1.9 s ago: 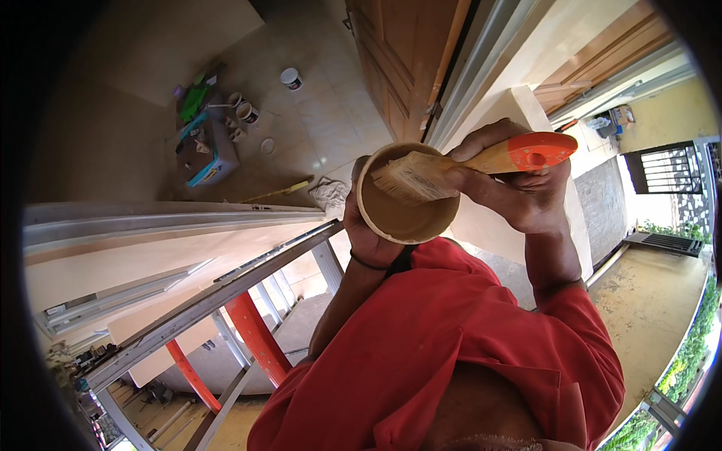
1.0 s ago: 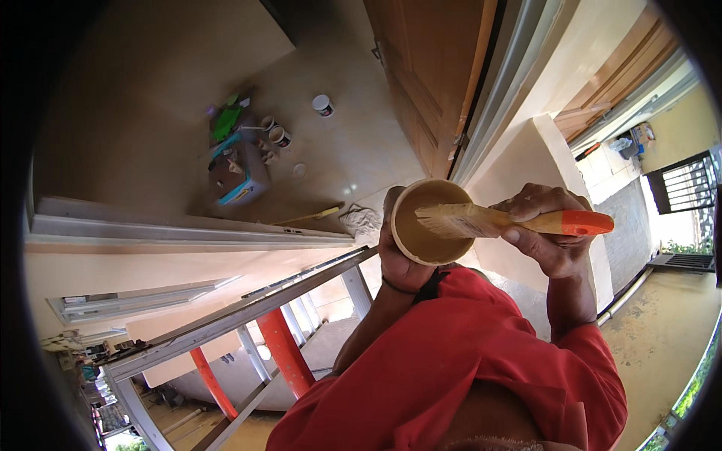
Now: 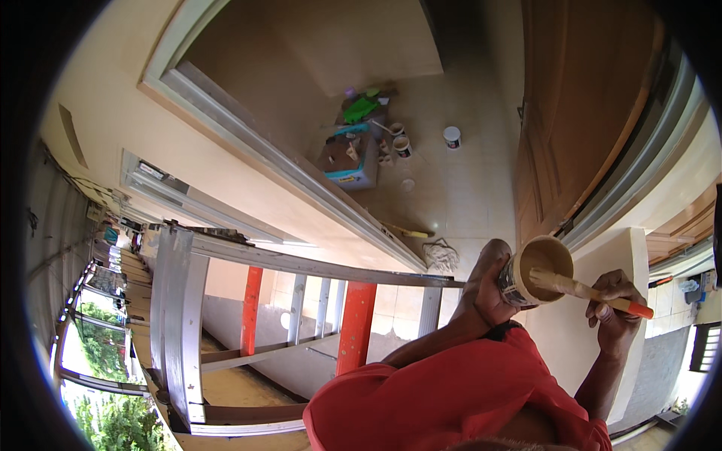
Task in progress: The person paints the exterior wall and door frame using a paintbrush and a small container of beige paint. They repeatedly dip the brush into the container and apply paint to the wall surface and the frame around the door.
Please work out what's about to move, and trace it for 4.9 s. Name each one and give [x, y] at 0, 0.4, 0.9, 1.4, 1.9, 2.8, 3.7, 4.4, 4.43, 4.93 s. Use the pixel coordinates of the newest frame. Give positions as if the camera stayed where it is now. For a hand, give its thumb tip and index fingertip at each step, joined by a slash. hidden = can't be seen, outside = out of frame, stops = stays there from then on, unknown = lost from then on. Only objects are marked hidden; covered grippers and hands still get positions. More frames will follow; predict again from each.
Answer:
paintbrush with orange-tipped wooden handle: [580, 290] [570, 294] [549, 290] [570, 271] hidden hidden hidden hidden hidden hidden
small labelled paint container: [537, 273] [523, 264] [505, 257] [485, 254] [498, 253] [505, 259] [506, 260] [501, 261] [501, 261] [507, 261]
left hand: [499, 253]/[531, 250] [496, 251]/[515, 245] [475, 247]/[514, 246] [470, 246]/[502, 244] [485, 247]/[515, 247] [492, 251]/[524, 252] [499, 253]/[526, 254] [494, 253]/[525, 256] [494, 253]/[525, 256] [502, 258]/[527, 254]
right hand: [599, 316]/[604, 294] [614, 307]/[596, 296] [579, 317]/[583, 311] [570, 304]/[577, 291] unknown

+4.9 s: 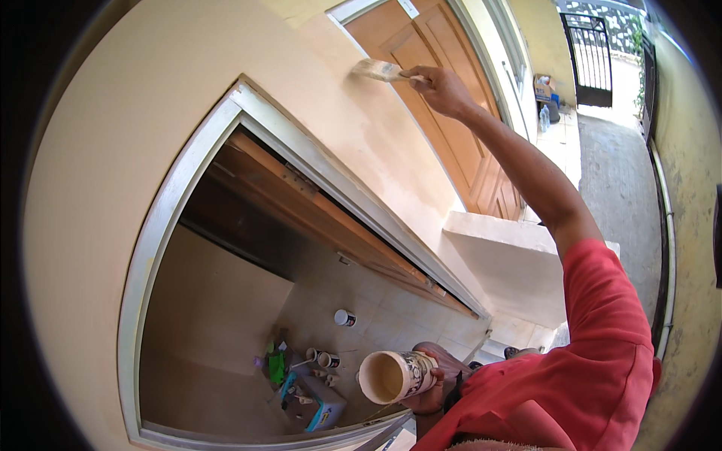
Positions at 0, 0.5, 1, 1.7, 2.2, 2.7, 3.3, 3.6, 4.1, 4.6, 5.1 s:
paintbrush with orange-tipped wooden handle: [389, 73] [395, 107] [385, 75] [363, 50] [372, 82] [367, 66] [412, 108] [370, 32] [352, 40] [343, 25] [387, 55]
right hand: [409, 80]/[404, 72] [414, 119]/[406, 110] [402, 87]/[406, 98] [375, 57]/[384, 66] [388, 93]/[395, 97] [388, 73]/[404, 86] [423, 112]/[432, 118] [387, 48]/[392, 41] [372, 49]/[368, 45] [359, 35]/[361, 37] [398, 67]/[401, 75]

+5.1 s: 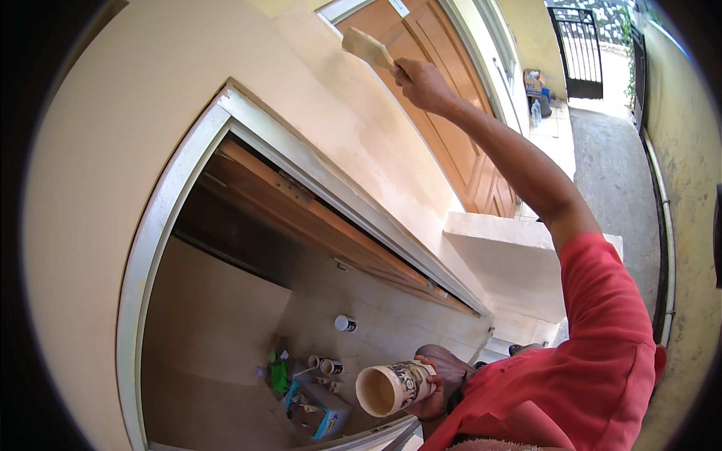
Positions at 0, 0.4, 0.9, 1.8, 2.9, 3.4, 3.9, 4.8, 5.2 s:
paintbrush with orange-tipped wooden handle: [378, 55] [322, 14] [328, 8] [349, 49] [364, 102] [418, 169] [380, 166] [433, 217] [360, 119]
right hand: [391, 67]/[393, 75] [330, 16]/[340, 28] [333, 17]/[342, 29] [365, 64]/[362, 51] [380, 85]/[378, 82] [435, 177]/[430, 172] [394, 154]/[395, 152] [451, 217]/[448, 215] [372, 111]/[370, 107]

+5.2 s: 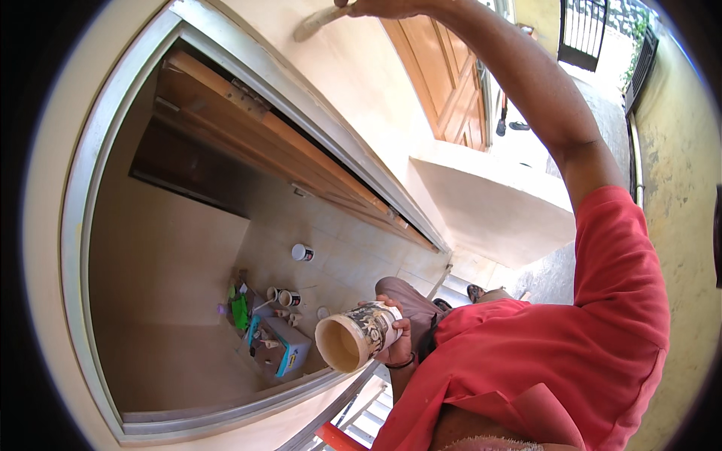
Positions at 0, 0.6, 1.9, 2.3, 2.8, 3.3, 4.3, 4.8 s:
paintbrush with orange-tipped wooden handle: [327, 17] [378, 92] [386, 104] [405, 159] [435, 163] [403, 103] [433, 192] [400, 136]
right hand: [344, 8]/[342, 5] [398, 107]/[387, 97] [398, 117]/[396, 133] [415, 162]/[419, 170] [442, 166]/[450, 170] [414, 110]/[420, 126] [438, 194]/[442, 205] [404, 132]/[402, 145]

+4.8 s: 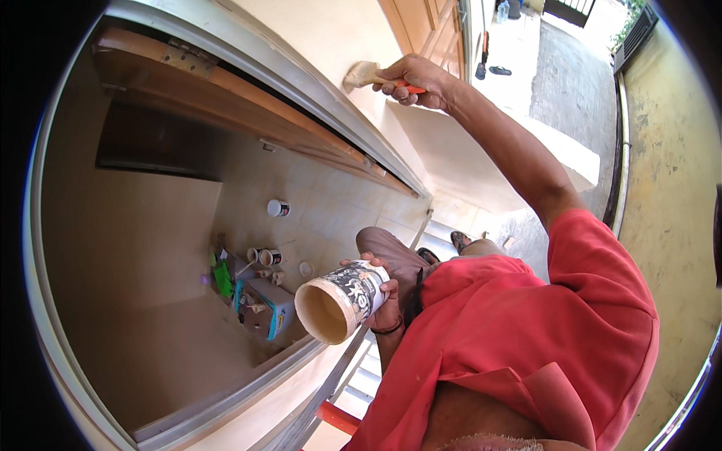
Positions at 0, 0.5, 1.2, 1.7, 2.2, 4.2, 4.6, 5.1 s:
paintbrush with orange-tipped wooden handle: [376, 77] [389, 130] [399, 72] [398, 83] [405, 62] [394, 143] [382, 54] [386, 61]
right hand: [380, 72]/[378, 86] [396, 137]/[397, 149] [410, 83]/[411, 95] [399, 80]/[405, 90] [416, 69]/[415, 80] [402, 153]/[408, 160] [381, 46]/[382, 56] [396, 66]/[399, 85]

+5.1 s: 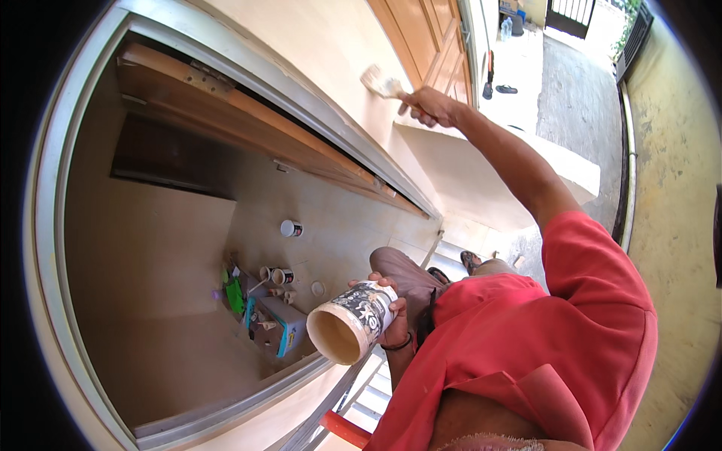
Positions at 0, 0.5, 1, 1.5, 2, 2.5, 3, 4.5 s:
paintbrush with orange-tipped wooden handle: [390, 89] [377, 59] [435, 108] [454, 115] [465, 125] [471, 115] [481, 125] [465, 150]
small labelled paint container: [351, 322] [350, 321] [351, 320] [355, 325] [368, 334] [369, 339] [355, 310] [310, 246]
left hand: [349, 306]/[349, 285] [348, 308]/[347, 285] [350, 307]/[348, 286] [352, 307]/[353, 286] [361, 314]/[362, 292] [358, 317]/[358, 296] [347, 283]/[353, 261] [312, 218]/[349, 189]
right hand: [400, 94]/[403, 112] [391, 71]/[403, 82] [451, 119]/[457, 115] [468, 125]/[470, 117] [478, 136]/[477, 118] [483, 131]/[483, 114] [488, 137]/[492, 120] [482, 157]/[480, 144]

